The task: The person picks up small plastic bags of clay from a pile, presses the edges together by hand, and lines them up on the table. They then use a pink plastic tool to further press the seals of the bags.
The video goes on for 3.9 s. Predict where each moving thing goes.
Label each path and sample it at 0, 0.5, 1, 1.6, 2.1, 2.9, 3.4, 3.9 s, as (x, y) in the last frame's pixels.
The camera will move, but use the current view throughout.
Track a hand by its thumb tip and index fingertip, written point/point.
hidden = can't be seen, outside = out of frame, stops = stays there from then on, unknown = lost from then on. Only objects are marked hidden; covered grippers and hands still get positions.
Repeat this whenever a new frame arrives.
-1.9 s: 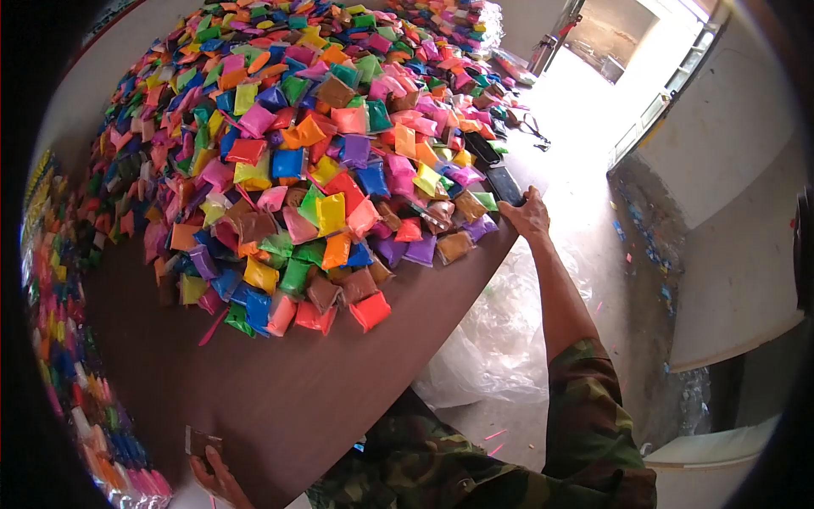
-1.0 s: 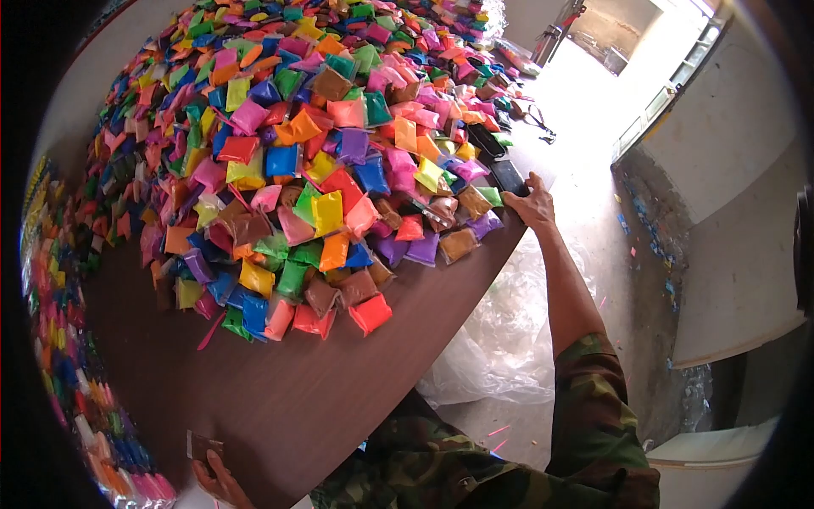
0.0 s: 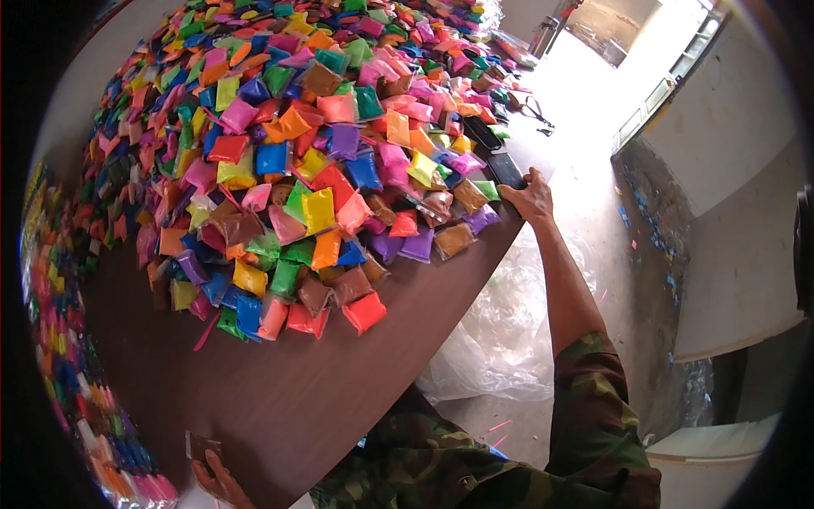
left hand: (203, 451)/(200, 448) (203, 451)/(204, 451) (204, 451)/(202, 449) (205, 452)/(201, 447) (210, 454)/(213, 456) (211, 459)/(213, 459) (227, 458)/(217, 455) (225, 457)/(217, 454)
right hand: (500, 188)/(526, 175) (501, 188)/(529, 173) (499, 191)/(530, 177) (525, 202)/(548, 191) (414, 337)/(412, 315) (317, 416)/(306, 406) stops

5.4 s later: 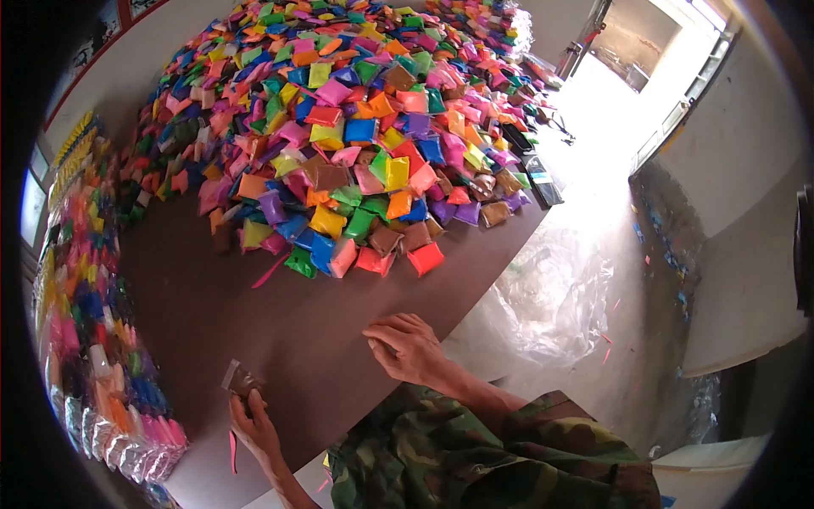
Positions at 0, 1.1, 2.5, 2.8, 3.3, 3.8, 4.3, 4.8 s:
small bag of brown clay: (242, 380) (239, 382) (279, 377) (281, 382) (280, 379) (279, 379) (276, 374) (281, 372)
left hand: (250, 391)/(253, 393) (249, 390)/(249, 389) (279, 388)/(277, 387) (276, 386)/(279, 384) (286, 392)/(283, 392) (286, 391)/(283, 392) (287, 392)/(283, 388) (295, 393)/(286, 386)
right hand: (375, 342)/(370, 332) (375, 343)/(369, 332) (281, 383)/(283, 377) (284, 384)/(284, 376) (286, 383)/(294, 381) (285, 383)/(296, 380) (284, 384)/(287, 372) (288, 379)/(290, 369)

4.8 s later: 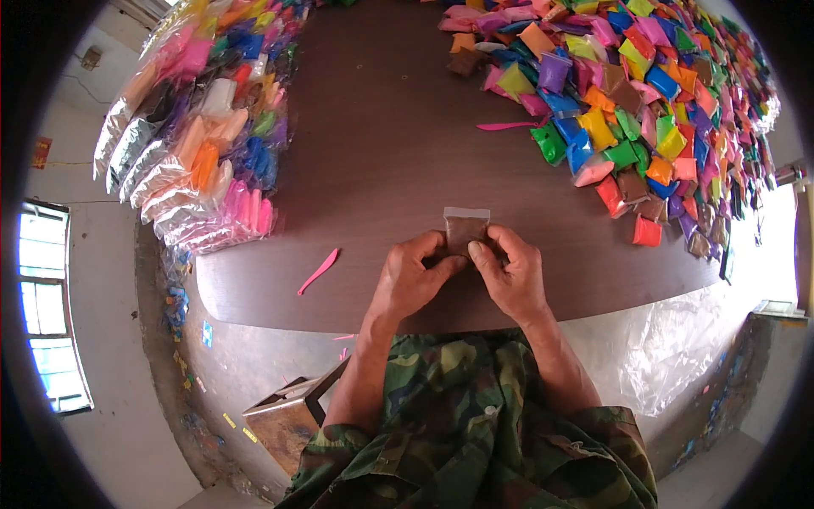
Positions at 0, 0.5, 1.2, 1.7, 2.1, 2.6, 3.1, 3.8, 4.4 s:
left hand: (461, 261)/(453, 247) (462, 267)/(456, 252) (459, 251)/(450, 244) (455, 245)/(452, 235) (454, 249)/(450, 242) (456, 246)/(451, 239) (464, 259)/(453, 252) stops

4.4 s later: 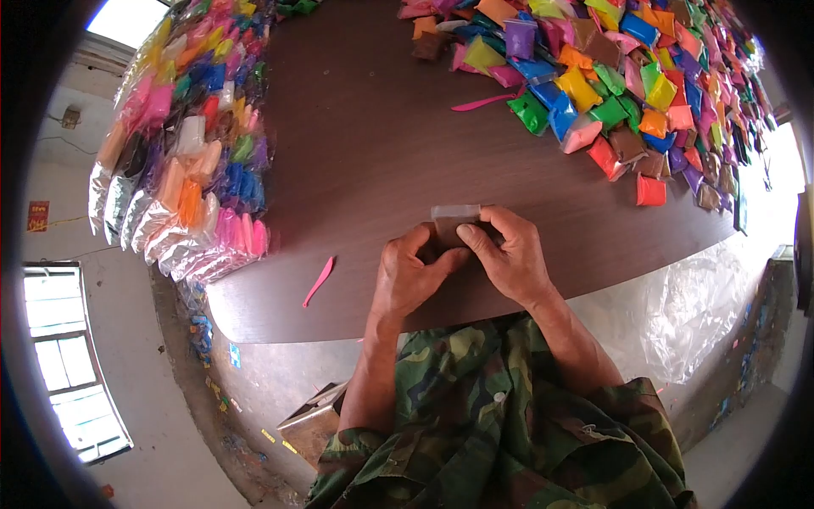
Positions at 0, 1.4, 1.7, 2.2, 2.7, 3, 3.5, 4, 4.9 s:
small bag of brown clay: (454, 225) (450, 225) (450, 223) (447, 221) (446, 222) (447, 222) (452, 214) (456, 212) (401, 106)
left hand: (462, 251)/(447, 242) (445, 232)/(441, 232) (446, 237)/(442, 240) (441, 231)/(439, 231) (434, 226)/(435, 230) (430, 222)/(434, 228) (446, 241)/(439, 239) (440, 234)/(438, 231) (395, 124)/(394, 132)
right hand: (465, 228)/(471, 225) (460, 232)/(466, 227) (466, 229)/(471, 227) (462, 230)/(467, 227) (460, 236)/(465, 224) (460, 237)/(465, 223) (460, 234)/(466, 214) (461, 235)/(467, 217) (408, 110)/(411, 106)

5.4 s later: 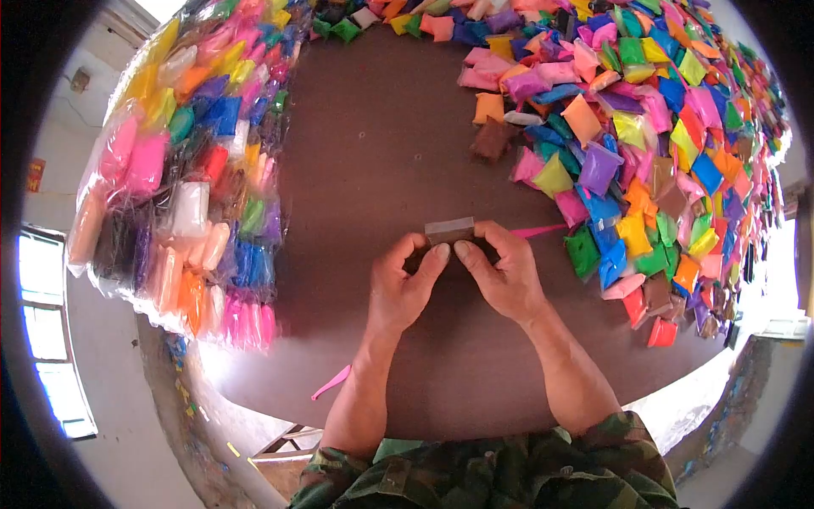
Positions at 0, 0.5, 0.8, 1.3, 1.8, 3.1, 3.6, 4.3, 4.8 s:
right hand: (461, 246)/(460, 235) (459, 249)/(457, 239) (457, 253)/(455, 240) (458, 252)/(456, 243) (462, 247)/(460, 240) (453, 258)/(456, 245) (453, 252)/(458, 245) (453, 256)/(455, 246) (452, 261)/(459, 257)

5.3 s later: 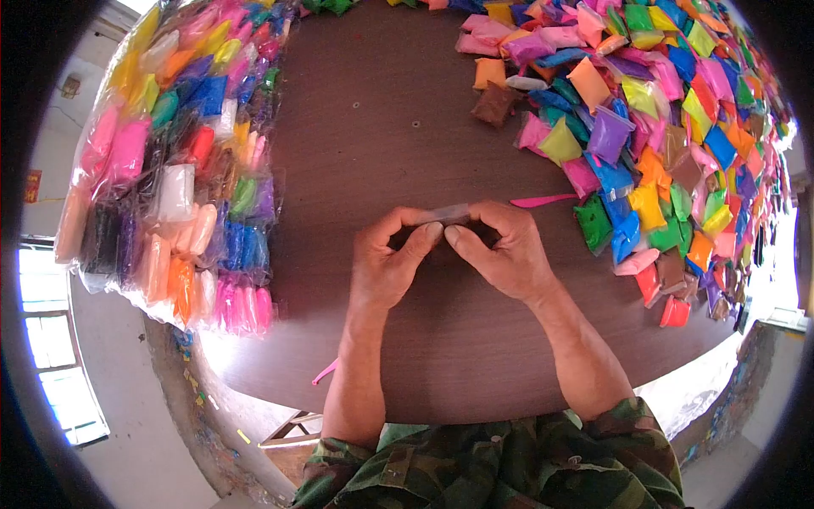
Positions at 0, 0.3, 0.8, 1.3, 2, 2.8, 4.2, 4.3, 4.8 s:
small bag of brown clay: (446, 216) (442, 216) (448, 207) (451, 198) (447, 194) (442, 192) (441, 206) stops
right hand: (457, 232)/(455, 225) (464, 215)/(462, 211) (456, 221)/(460, 202) (453, 228)/(463, 203) (457, 221)/(466, 202) (454, 214)/(460, 211) (456, 219)/(453, 207) (457, 220)/(454, 209) (461, 209)/(455, 204)

